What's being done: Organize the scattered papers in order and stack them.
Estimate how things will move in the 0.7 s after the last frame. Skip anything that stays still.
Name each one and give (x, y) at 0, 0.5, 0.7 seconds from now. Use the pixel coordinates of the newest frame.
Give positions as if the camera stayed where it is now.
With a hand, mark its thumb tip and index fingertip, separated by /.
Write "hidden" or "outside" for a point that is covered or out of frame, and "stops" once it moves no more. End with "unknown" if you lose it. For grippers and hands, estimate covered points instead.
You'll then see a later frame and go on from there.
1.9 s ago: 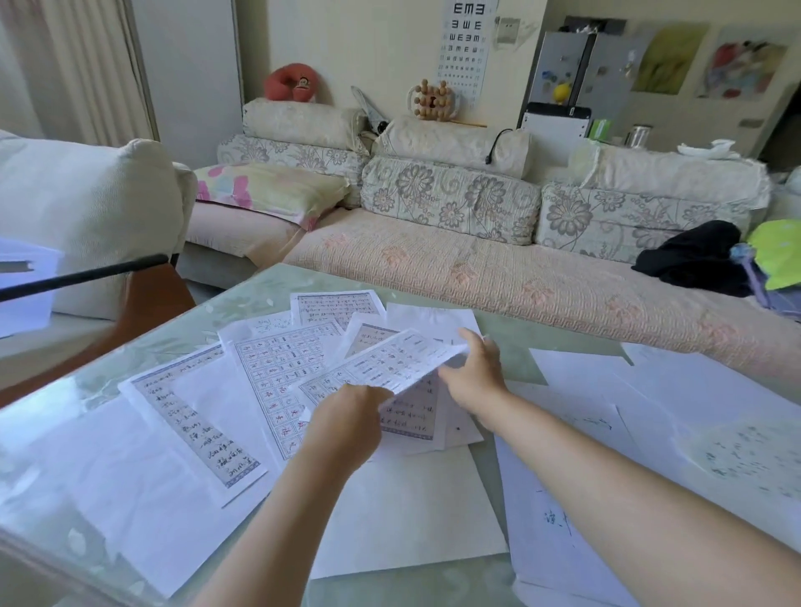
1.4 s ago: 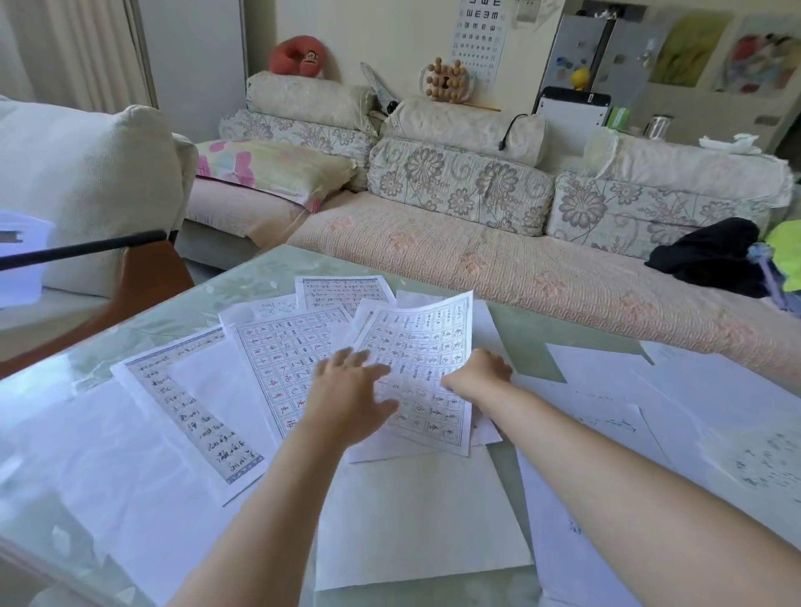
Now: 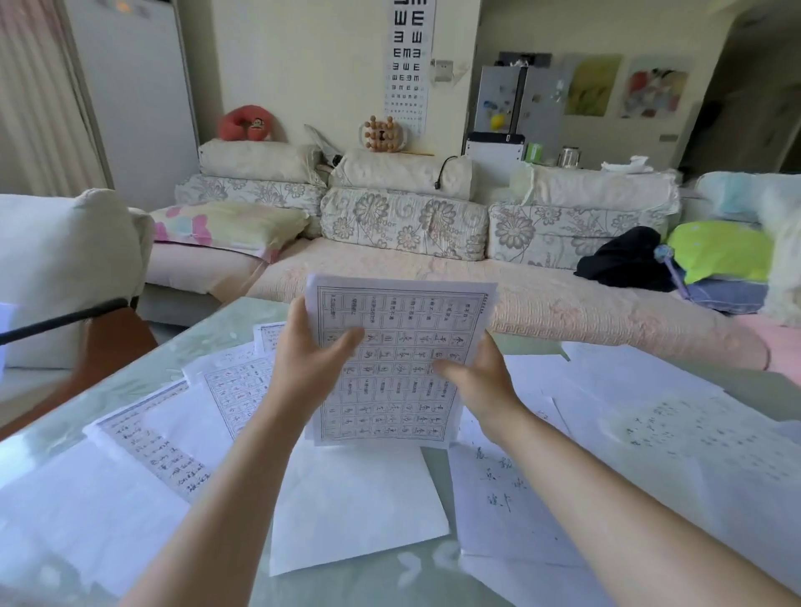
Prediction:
character grid practice sheets: (394, 363) (411, 363) (478, 409)
left hand: (362, 330)/(338, 304) (357, 365)/(362, 338) (414, 394)/(414, 379)
right hand: (431, 361)/(446, 331) (472, 371)/(464, 347) (530, 395)/(529, 367)

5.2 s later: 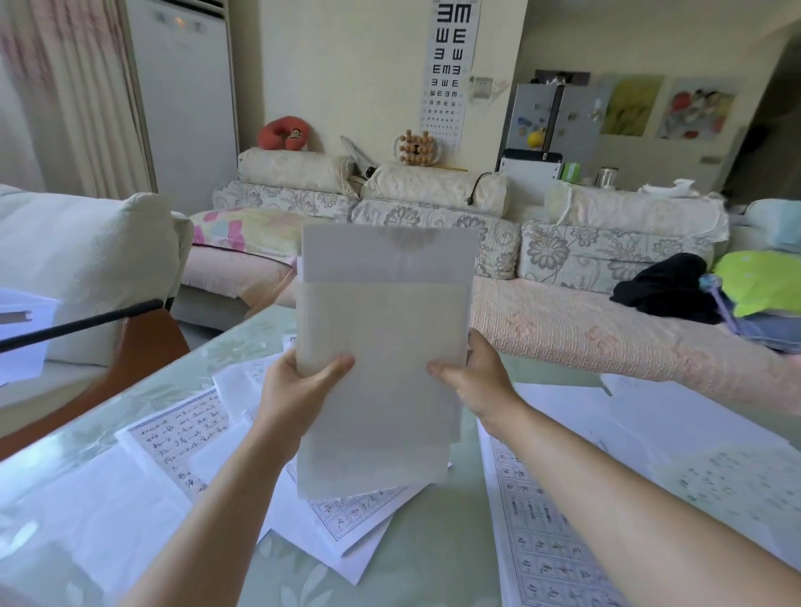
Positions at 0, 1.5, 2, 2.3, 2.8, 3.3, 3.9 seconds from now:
cream blank sheet: (379, 382) (566, 513) (559, 478) stops
grid sheet with red characters: (350, 507) (350, 507) (350, 507) (331, 454) (320, 477) (314, 486) (314, 497)
left hand: (353, 356)/(342, 351) (505, 489)/(488, 485) (448, 486)/(427, 443) (382, 543)/(360, 486) (286, 452)/(283, 437) (261, 431)/(225, 420) (239, 428)/(224, 391)
right hand: (428, 368)/(438, 341) (637, 515)/(629, 506) (494, 471)/(487, 444) (365, 526)/(368, 457) (355, 471)/(369, 482) (310, 477)/(312, 434) (352, 436)/(358, 413)

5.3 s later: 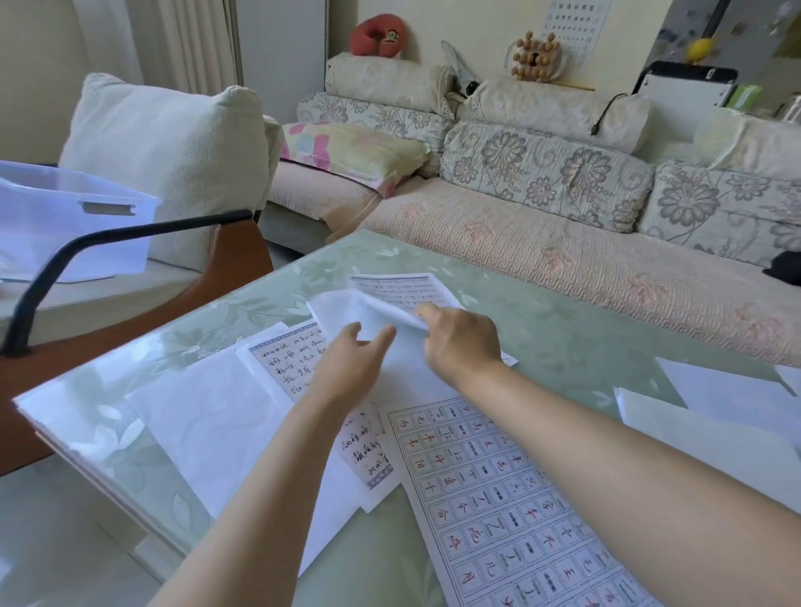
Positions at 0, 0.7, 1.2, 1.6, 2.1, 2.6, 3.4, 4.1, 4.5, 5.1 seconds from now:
grid sheet with red characters: (507, 501) (507, 501) (507, 501) (507, 501) outside hidden hidden hidden hidden hidden
bordered handwritten sheet: (403, 297) (416, 307) (500, 443) (495, 509) (496, 498) (568, 337) (547, 353) (623, 422) (745, 532) (756, 556)
white sheet with faint writing: (369, 332) (377, 379) (513, 580) hidden hidden hidden hidden hidden hidden hidden
left hand: (395, 324)/(364, 323) (368, 346)/(359, 312) (435, 438)/(423, 405) (480, 554)/(457, 437) (468, 515)/(452, 413) (560, 307)/(541, 283) (529, 326)/(502, 305) (562, 395)/(568, 386) (662, 498)/(637, 486) (672, 470)/(639, 411)
right hand: (439, 329)/(425, 314) (481, 353)/(516, 317) (571, 469)/(574, 444) (569, 507)/(587, 463) (566, 495)/(564, 468) (673, 392)/(674, 352) (641, 378)/(649, 342) (734, 431)/(725, 400) outside outside

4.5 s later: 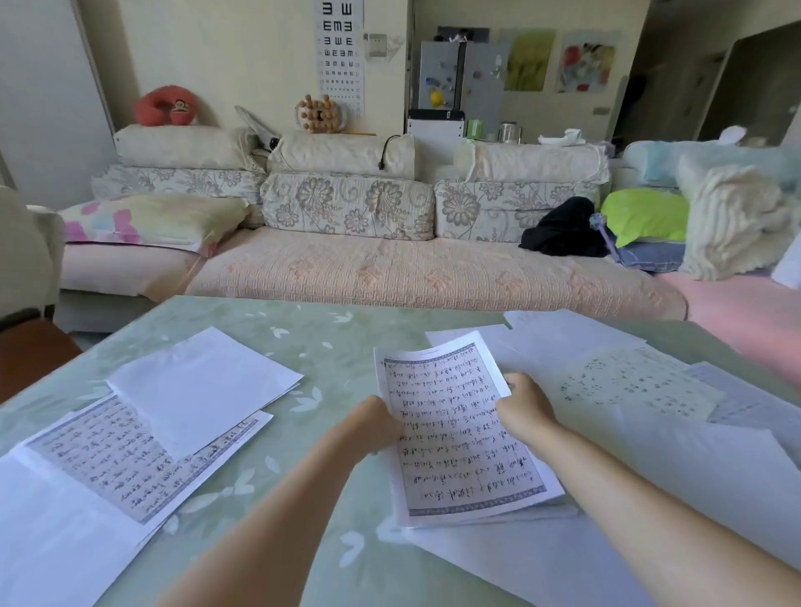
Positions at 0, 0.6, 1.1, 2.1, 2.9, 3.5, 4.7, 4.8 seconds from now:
bordered handwritten sheet: (459, 428) (471, 440) (464, 426) stops
plain white sheet: (203, 388) (203, 388) (206, 385) (235, 382) (248, 390) (208, 390) (303, 442) (300, 445)
bordered calligraphy sheet: (131, 457) (131, 457) (133, 452) (236, 466) (235, 460) (233, 466) (318, 517) (315, 520)
handwritten poem sheet with blank back: (56, 538) (56, 538) (56, 538) (56, 538) (56, 538) (56, 538) (76, 499) (59, 499)
left hand: (391, 427)/(387, 427) (398, 406)/(381, 375) (215, 455)/(182, 417) (184, 448)/(172, 416) (184, 419)/(157, 393) (198, 412)/(181, 405) (202, 484)/(198, 454) (202, 470)/(198, 460)
right hand: (510, 405)/(492, 388) (487, 412)/(486, 384) (229, 440)/(243, 401) (209, 441)/(245, 399) (221, 451)/(254, 402) (252, 416)/(259, 385) (355, 413)/(363, 387) (333, 411)/(339, 374)

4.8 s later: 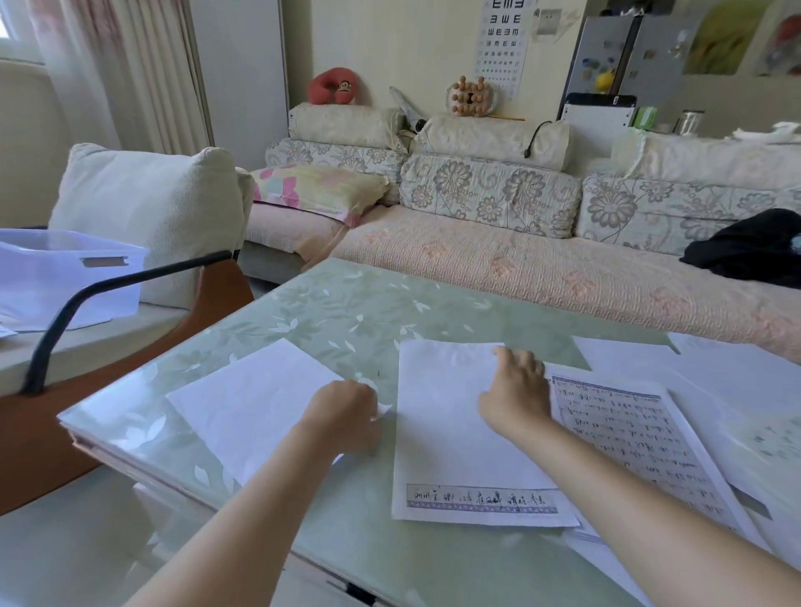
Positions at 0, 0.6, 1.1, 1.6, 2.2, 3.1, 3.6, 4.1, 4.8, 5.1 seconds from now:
plain white sheet: (463, 419) (470, 443) (470, 443) hidden hidden hidden hidden hidden hidden hidden
bordered calligraphy sheet: (478, 494) (480, 501) (480, 501) (480, 501) (466, 469) hidden hidden hidden hidden hidden
handwritten poem sheet with blank back: (263, 407) (366, 366) (478, 378) (461, 417) (466, 351) (517, 361) (657, 462) (646, 465) (638, 466) (676, 406)
left hand: (373, 416)/(366, 406) (398, 306)/(407, 311) (426, 351)/(418, 320) (439, 447)/(424, 395) (426, 346)/(377, 327) (448, 336)/(450, 324) (565, 420)/(550, 403) (565, 429)/(547, 413) (561, 427)/(539, 401) (601, 383)/(580, 375)
right hand: (490, 395)/(497, 360) (416, 381)/(408, 373) (517, 381)/(509, 371) (508, 404)/(520, 399) (507, 372)/(512, 359) (566, 361)/(561, 341) (699, 446)/(691, 433) (684, 445)/(692, 441) (682, 470)/(682, 462) (726, 430)/(714, 405)

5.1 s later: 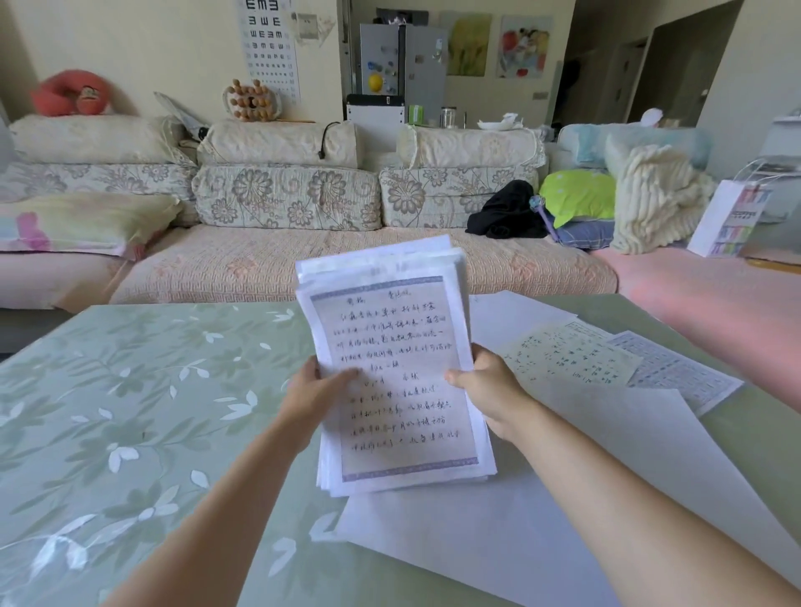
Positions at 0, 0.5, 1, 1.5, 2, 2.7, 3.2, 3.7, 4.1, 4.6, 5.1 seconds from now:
handwritten poem sheet with blank back: (398, 373) (408, 355) (411, 355) (369, 354) (282, 443) (256, 444) stops
large blank white sheet: (501, 532) (501, 532) (501, 532) (501, 532) (501, 532) (501, 532) (488, 520) (489, 488) (541, 413) (759, 480) (778, 519)
left hand: (354, 369)/(341, 367) (368, 291)/(338, 278) (349, 223)/(345, 234) (305, 344)/(305, 336) (213, 435)/(215, 423) (411, 466)/(385, 409) (428, 478)/(406, 404) (397, 407)/(396, 392) (428, 366)/(374, 323) (605, 439)/(581, 424) (609, 441)/(577, 435)
right hand: (446, 377)/(438, 359) (455, 342)/(464, 314) (462, 349)/(459, 323) (426, 369)/(418, 358) (340, 436)/(333, 437) (425, 463)/(440, 414) (437, 458)/(445, 423) (458, 409)/(465, 404) (534, 383)/(528, 377) (708, 450)/(727, 453) (715, 463)/(733, 465)

